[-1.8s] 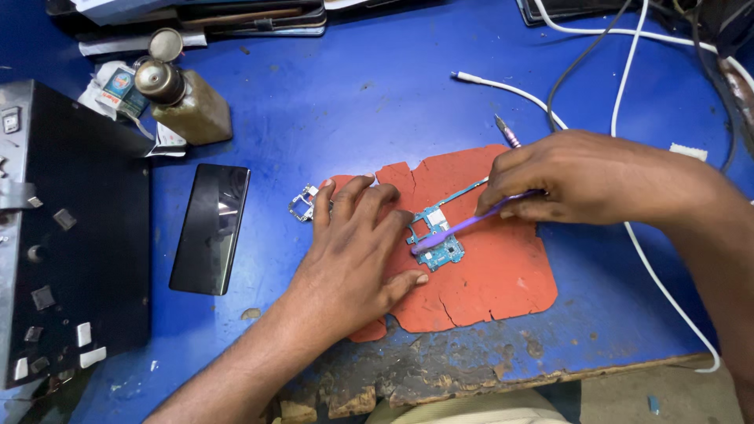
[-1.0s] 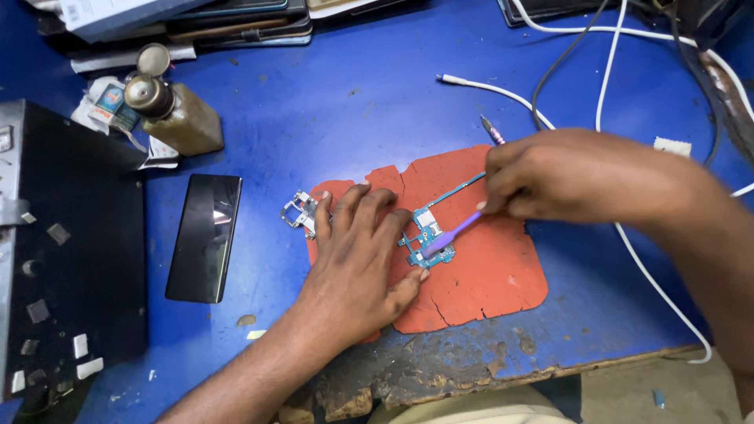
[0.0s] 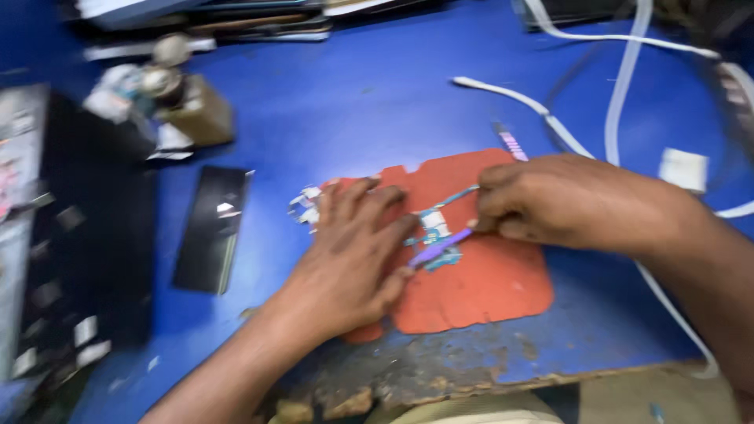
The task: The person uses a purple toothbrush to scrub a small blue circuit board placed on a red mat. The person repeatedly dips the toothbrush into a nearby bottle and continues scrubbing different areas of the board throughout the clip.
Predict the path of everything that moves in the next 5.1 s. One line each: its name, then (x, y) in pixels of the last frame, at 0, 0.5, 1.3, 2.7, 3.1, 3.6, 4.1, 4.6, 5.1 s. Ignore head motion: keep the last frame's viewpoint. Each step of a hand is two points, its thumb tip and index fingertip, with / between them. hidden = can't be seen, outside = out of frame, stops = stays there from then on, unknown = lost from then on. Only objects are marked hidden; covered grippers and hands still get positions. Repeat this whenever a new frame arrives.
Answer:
purple toothbrush: (455, 239) (467, 231) (482, 227) (480, 222) (458, 241) (466, 241) (529, 189) (459, 226) (470, 232)
small blue circuit board: (434, 234) (438, 232) (438, 233) (436, 233) (434, 233) (437, 234) (435, 244) (428, 251) (430, 250)
left hand: (404, 274)/(413, 219) (397, 239)/(400, 223) (395, 238)/(394, 224) (395, 243)/(402, 229) (394, 244)/(402, 227) (403, 252)/(413, 220) (423, 272)/(448, 210) (430, 287)/(432, 204) (432, 286)/(435, 208)
right hand: (516, 230)/(499, 221) (541, 229)/(514, 222) (522, 231)/(499, 216) (513, 229)/(491, 220) (520, 238)/(496, 229) (519, 240)/(495, 233) (586, 183)/(560, 174) (506, 229)/(485, 215) (505, 244)/(479, 229)

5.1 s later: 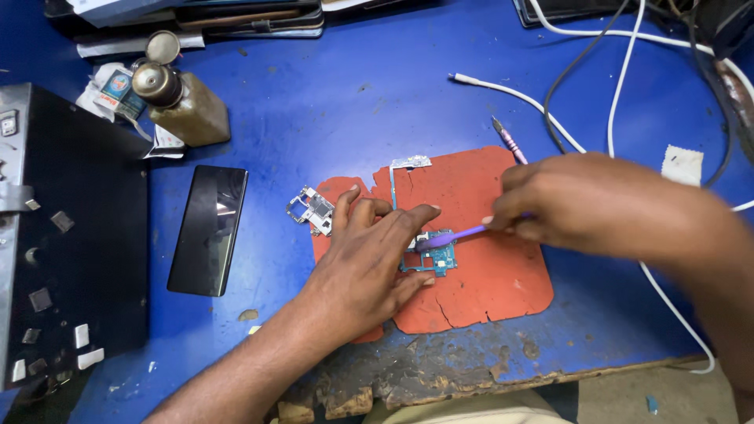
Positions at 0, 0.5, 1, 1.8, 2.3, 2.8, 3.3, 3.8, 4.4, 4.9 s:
purple toothbrush: (469, 232) (472, 233) (453, 241) (456, 239) (483, 229) (467, 234) (458, 241) (470, 229) (449, 239) (461, 221)
right hand: (505, 244)/(478, 228) (523, 243)/(494, 232) (518, 249)/(501, 240) (507, 250)/(475, 239) (523, 244)/(494, 233) (522, 241)/(490, 235) (528, 243)/(506, 236) (512, 239)/(488, 222) (504, 247)/(480, 233) (514, 238)/(491, 225)

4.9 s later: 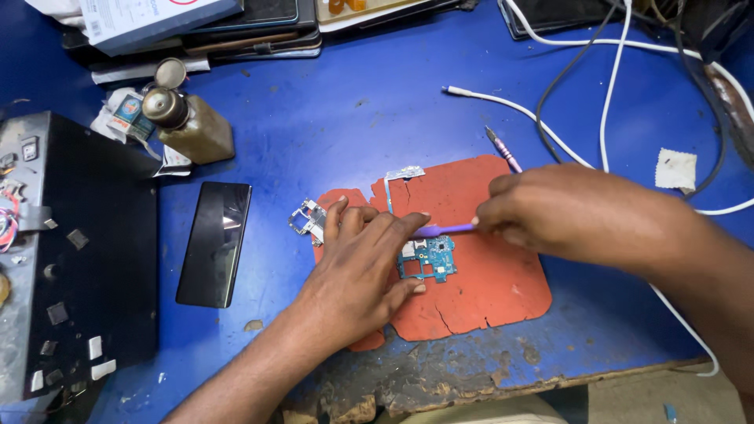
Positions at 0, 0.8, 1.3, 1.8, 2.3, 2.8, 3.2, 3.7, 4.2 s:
purple toothbrush: (459, 228) (477, 231) (462, 250) (461, 242) (479, 236) (457, 249) (474, 241) (452, 252) (484, 231)
small blue circuit board: (428, 257) (429, 260) (427, 262) (429, 261) (429, 259) (429, 261) (430, 260) (429, 261) (447, 248)
left hand: (420, 293)/(423, 214) (420, 295)/(425, 214) (418, 294)/(424, 213) (418, 292)/(425, 214) (419, 293)/(425, 214) (419, 294)/(424, 219) (419, 294)/(424, 218) (418, 292)/(426, 220) (428, 293)/(419, 232)
right hand: (513, 244)/(490, 232) (538, 240)/(504, 229) (527, 263)/(508, 253) (509, 247)/(492, 232) (510, 247)/(496, 237) (517, 248)/(494, 238) (519, 249)/(494, 241) (517, 250)/(497, 238) (528, 229)/(501, 222)

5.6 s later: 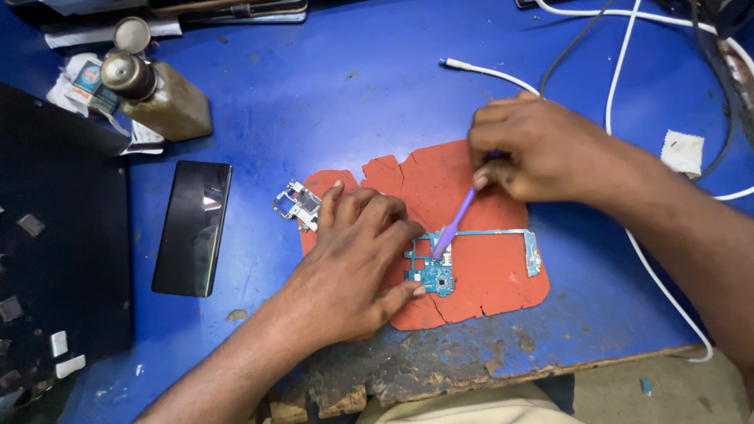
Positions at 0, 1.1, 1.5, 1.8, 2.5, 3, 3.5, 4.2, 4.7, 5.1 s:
purple toothbrush: (463, 208) (457, 251) (461, 220) (462, 219) (444, 242) (454, 213) (446, 233) (460, 223) (487, 219) (470, 237)
left hand: (418, 296)/(417, 234) (414, 290)/(418, 234) (414, 290)/(417, 233) (414, 291)/(417, 233) (412, 304)/(419, 225) (416, 301)/(418, 224) (386, 297)/(417, 222) (414, 283)/(420, 225) (426, 291)/(408, 226) (422, 284)/(400, 227)
right hand: (471, 190)/(478, 176) (479, 220)/(482, 209) (475, 207)/(481, 194) (475, 201)/(482, 192) (466, 211)/(467, 203) (467, 200)/(475, 187) (468, 217)/(473, 206) (474, 214)/(479, 196) (511, 219)/(505, 196) (512, 231)/(506, 213)

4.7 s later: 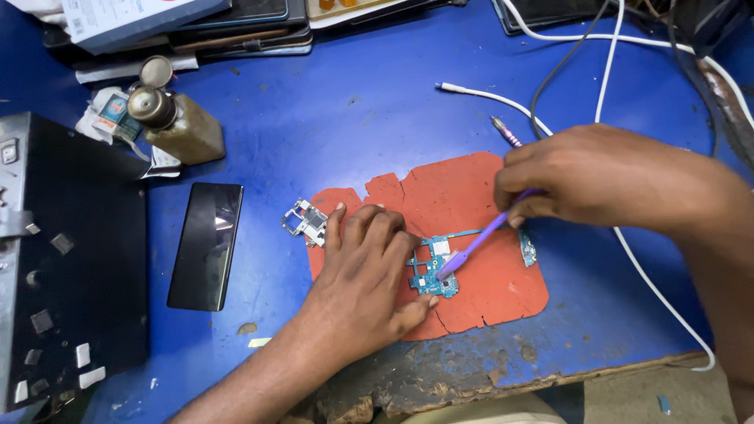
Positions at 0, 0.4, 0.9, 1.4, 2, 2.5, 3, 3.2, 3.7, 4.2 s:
purple toothbrush: (485, 233) (470, 251) (476, 251) (457, 261) (461, 261) (464, 258) (482, 245) (463, 262) (462, 263) (480, 255)
left hand: (428, 303)/(410, 241) (425, 296)/(403, 242) (425, 299)/(401, 241) (421, 291)/(394, 237) stops
right hand: (508, 233)/(503, 211) (509, 244)/(504, 227) (511, 255)/(516, 252) (506, 261)/(499, 246) (508, 263)/(503, 247) (510, 261)/(497, 243) (517, 254)/(517, 245) (505, 266)/(500, 252) (511, 265)/(507, 247) (512, 266)/(516, 258)

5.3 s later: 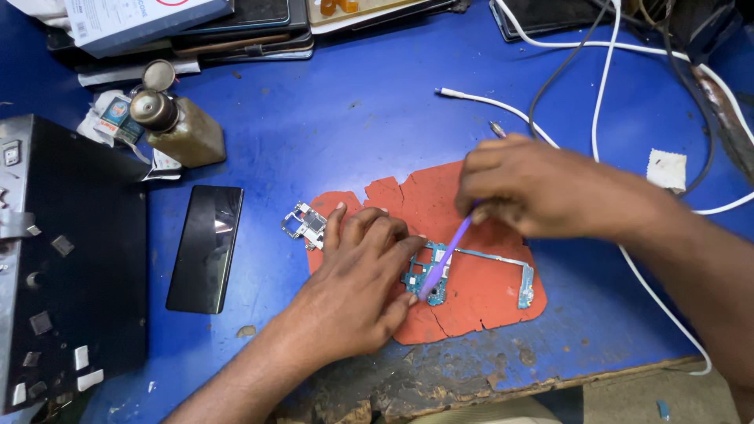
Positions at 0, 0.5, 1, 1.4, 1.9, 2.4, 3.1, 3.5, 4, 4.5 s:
purple toothbrush: (451, 246) (452, 241) (439, 275) (452, 247) (441, 266) (454, 235) (444, 245) (441, 268) (454, 236) (453, 232)
right hand: (488, 220)/(478, 210) (475, 221)/(468, 221) (469, 238)/(456, 234) (482, 230)/(469, 223) (471, 234)/(469, 227) (478, 216)/(475, 212) (480, 221)/(473, 214) (476, 232)/(470, 229) (495, 221)/(475, 211) (491, 215)/(473, 213)

